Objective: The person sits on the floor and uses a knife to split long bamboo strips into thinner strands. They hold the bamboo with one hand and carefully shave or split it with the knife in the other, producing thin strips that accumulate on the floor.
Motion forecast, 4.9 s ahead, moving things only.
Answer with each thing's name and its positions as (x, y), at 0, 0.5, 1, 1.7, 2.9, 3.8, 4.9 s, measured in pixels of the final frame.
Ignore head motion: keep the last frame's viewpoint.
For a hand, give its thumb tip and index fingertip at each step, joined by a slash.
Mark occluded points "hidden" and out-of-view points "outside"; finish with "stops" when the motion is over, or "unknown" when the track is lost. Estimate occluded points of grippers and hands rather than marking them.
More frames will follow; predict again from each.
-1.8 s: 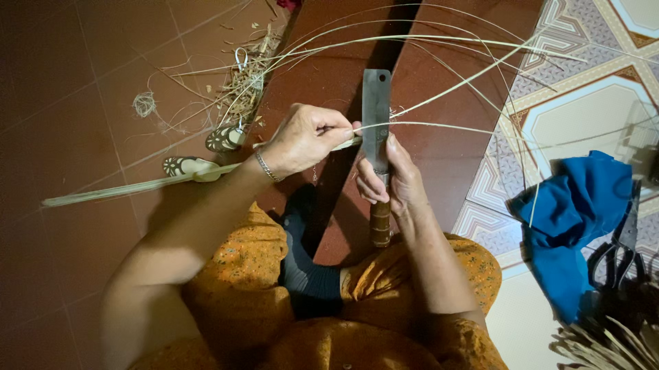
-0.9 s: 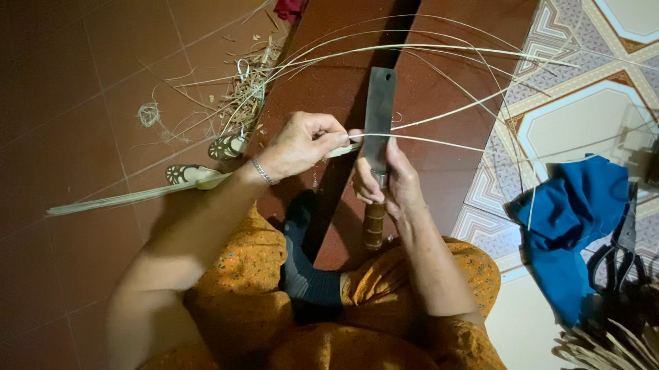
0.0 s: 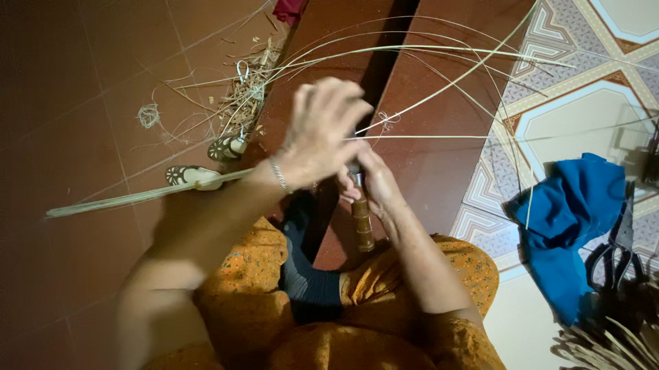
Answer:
wooden-handled knife: (356, 177) (343, 178) (317, 171) (409, 146) (491, 140) (417, 140) (411, 140)
long flat bamboo strip: (417, 105) (406, 98) (380, 56) (342, 114) (362, 61) (400, 108) (385, 125)
thin bamboo strand: (443, 137) (394, 125) (357, 80) (389, 138) (409, 141) stops
left hand: (363, 139)/(359, 104) (364, 127)/(357, 135) (342, 83)/(343, 86) (216, 140)/(215, 138) (353, 74)/(341, 60) (340, 128)/(343, 128) (328, 140)/(324, 140)
right hand: (361, 141)/(344, 156) (345, 150)/(328, 161) (320, 169)/(311, 167) (418, 127)/(393, 119) (499, 125)/(495, 122) (419, 128)/(414, 96) (411, 134)/(412, 117)

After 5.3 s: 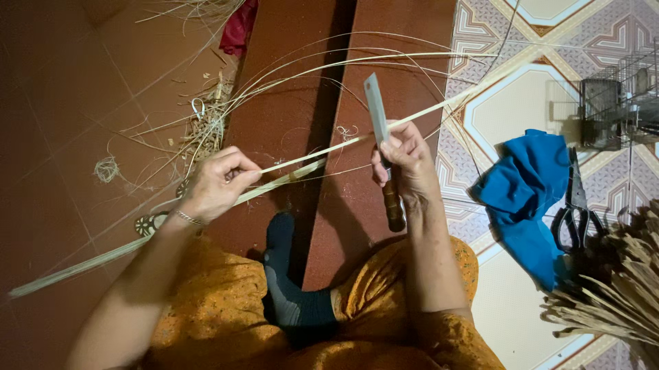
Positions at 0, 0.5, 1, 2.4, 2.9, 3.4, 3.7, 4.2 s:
wooden-handled knife: (384, 152) (346, 164) (372, 156) (384, 152) (384, 155) (391, 150) (365, 161) (342, 172)
long flat bamboo strip: (345, 144) (348, 143) (330, 151) (302, 152) (299, 136) (332, 138) (365, 123) (375, 129)
left hand: (258, 175)/(255, 176) (303, 169)/(305, 166) (277, 166)/(274, 168) (273, 162)/(273, 161) (273, 148)/(278, 145) (288, 163)/(289, 163) (295, 161)/(298, 163) (299, 167)/(302, 169)
right hand: (382, 144)/(384, 129) (343, 160)/(345, 147) (371, 148)/(374, 136) (386, 144)/(391, 129) (380, 148)/(376, 129) (388, 137)/(388, 124) (358, 155)/(355, 134) (338, 162)/(337, 151)

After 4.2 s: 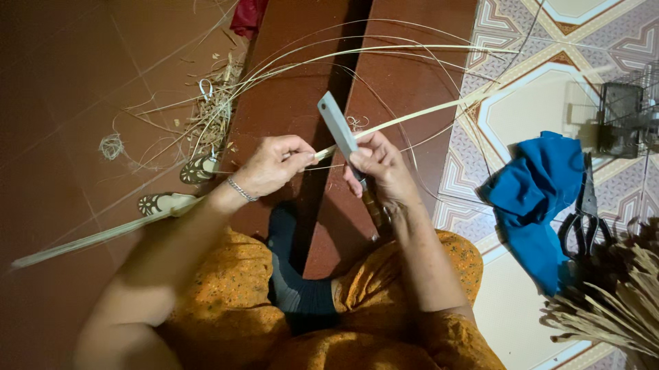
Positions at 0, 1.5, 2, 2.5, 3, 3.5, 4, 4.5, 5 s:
wooden-handled knife: (355, 164) (453, 139) (410, 147) (457, 132) (396, 146) (339, 173) (348, 169) (379, 147) (372, 151)
long flat bamboo strip: (391, 122) (309, 146) (305, 119) (382, 114) (359, 132) (382, 115) (392, 118) stops
left hand: (311, 157)/(313, 160) (230, 164)/(233, 172) (268, 149)/(271, 152) (280, 164)/(278, 151) (306, 164)/(307, 165) (314, 161)/(313, 164) (309, 167)/(308, 170) (298, 171)/(300, 172) (299, 170)/(303, 164)
right hand: (352, 154)/(351, 144) (458, 128)/(464, 127) (406, 144)/(405, 122) (462, 118)/(465, 107) (392, 136)/(391, 107) (335, 161)/(332, 153) (343, 152)/(340, 146) (379, 134)/(379, 129) (369, 135)/(370, 133)

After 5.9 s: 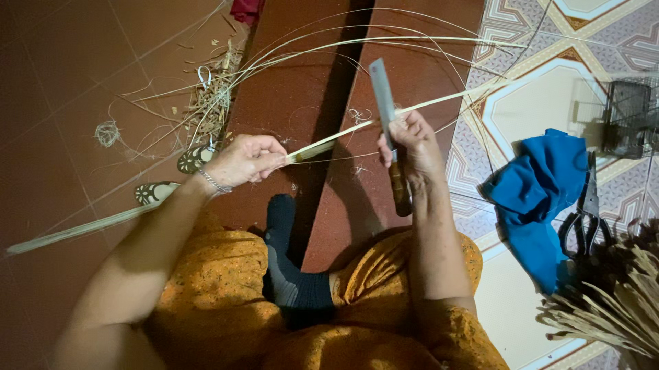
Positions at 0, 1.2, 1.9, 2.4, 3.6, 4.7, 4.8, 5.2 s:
wooden-handled knife: (390, 138) (372, 152) (339, 170) (359, 156) (351, 158) (374, 141) (354, 151) (375, 142)
long flat bamboo strip: (371, 122) (347, 140) (344, 125) (334, 134) (333, 139) (329, 131) (315, 140) (298, 140)
left hand: (283, 160)/(285, 165) (304, 158)/(301, 158) (301, 149)/(303, 145) (296, 154)/(293, 153) (297, 151)/(295, 152) (281, 151)/(281, 142) (297, 151)/(298, 146) (281, 145)/(280, 143)
right hand: (391, 122)/(393, 120) (371, 137)/(371, 134) (332, 153)/(325, 140) (356, 139)/(353, 127) (350, 140)/(349, 134) (373, 124)/(375, 118) (350, 137)/(351, 131) (375, 125)/(380, 120)

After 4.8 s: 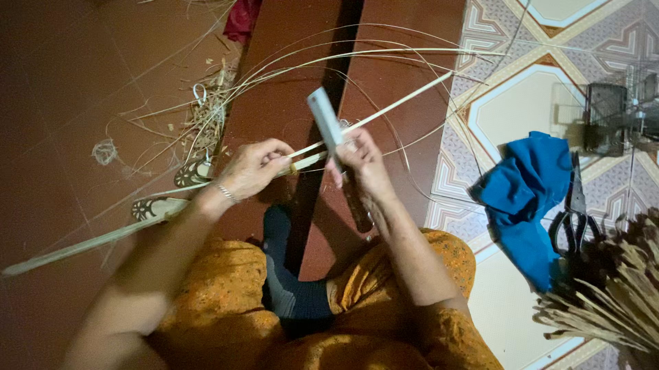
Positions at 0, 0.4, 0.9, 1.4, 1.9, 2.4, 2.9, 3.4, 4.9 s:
wooden-handled knife: (342, 159) (361, 150) (400, 137) (430, 131) (413, 138) (368, 154) (336, 169) (353, 156) (344, 163)
long flat bamboo strip: (304, 150) (287, 151) (262, 147) (210, 121) (199, 93) (300, 139) (323, 149) (325, 145) (344, 141)
left hand: (287, 161)/(289, 157) (271, 157)/(270, 155) (249, 151)/(249, 150) (203, 122)/(209, 123) (208, 97)/(207, 89) (289, 149)/(294, 139) (303, 161)/(302, 160) (288, 161)/(286, 161) (307, 162)/(305, 160)
right hand: (338, 146)/(338, 140) (361, 134)/(366, 128) (403, 119)/(407, 113) (438, 112)/(439, 114) (423, 112)/(415, 102) (367, 141)/(354, 116) (329, 156)/(325, 148) (350, 143)/(350, 138) (341, 148)/(340, 147)

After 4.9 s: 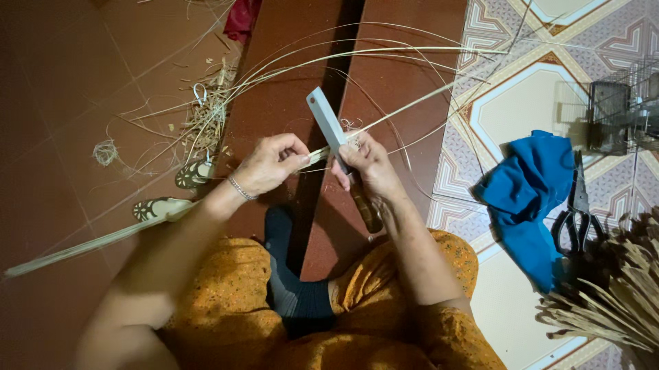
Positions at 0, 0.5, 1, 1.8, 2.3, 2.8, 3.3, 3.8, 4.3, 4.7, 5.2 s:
wooden-handled knife: (345, 160) (376, 142) (390, 136) (363, 149) (379, 146) (403, 138) (413, 137) (380, 139) (409, 139) (442, 138) (475, 134)
long flat bamboo strip: (345, 139) (341, 132) (338, 129) (334, 143) (338, 144) (343, 143) (335, 143) (317, 153) (321, 153) (318, 147) (296, 114)
left hand: (308, 160)/(306, 158) (276, 159)/(274, 158) (248, 162)/(245, 160) (295, 164)/(296, 166) (290, 171)/(290, 174) (274, 175)/(274, 178) (244, 176)/(242, 180) (283, 174)/(289, 172) (283, 170)/(283, 175) (252, 170)/(252, 174) (235, 153)/(236, 156)
right hand: (342, 145)/(341, 144) (375, 127)/(374, 128) (393, 121)/(391, 120) (361, 138)/(359, 136) (374, 130)/(372, 129) (401, 122)/(401, 121) (415, 120)/(415, 122) (378, 127)/(376, 127) (406, 123)/(402, 121) (444, 123)/(446, 124) (487, 116)/(481, 105)

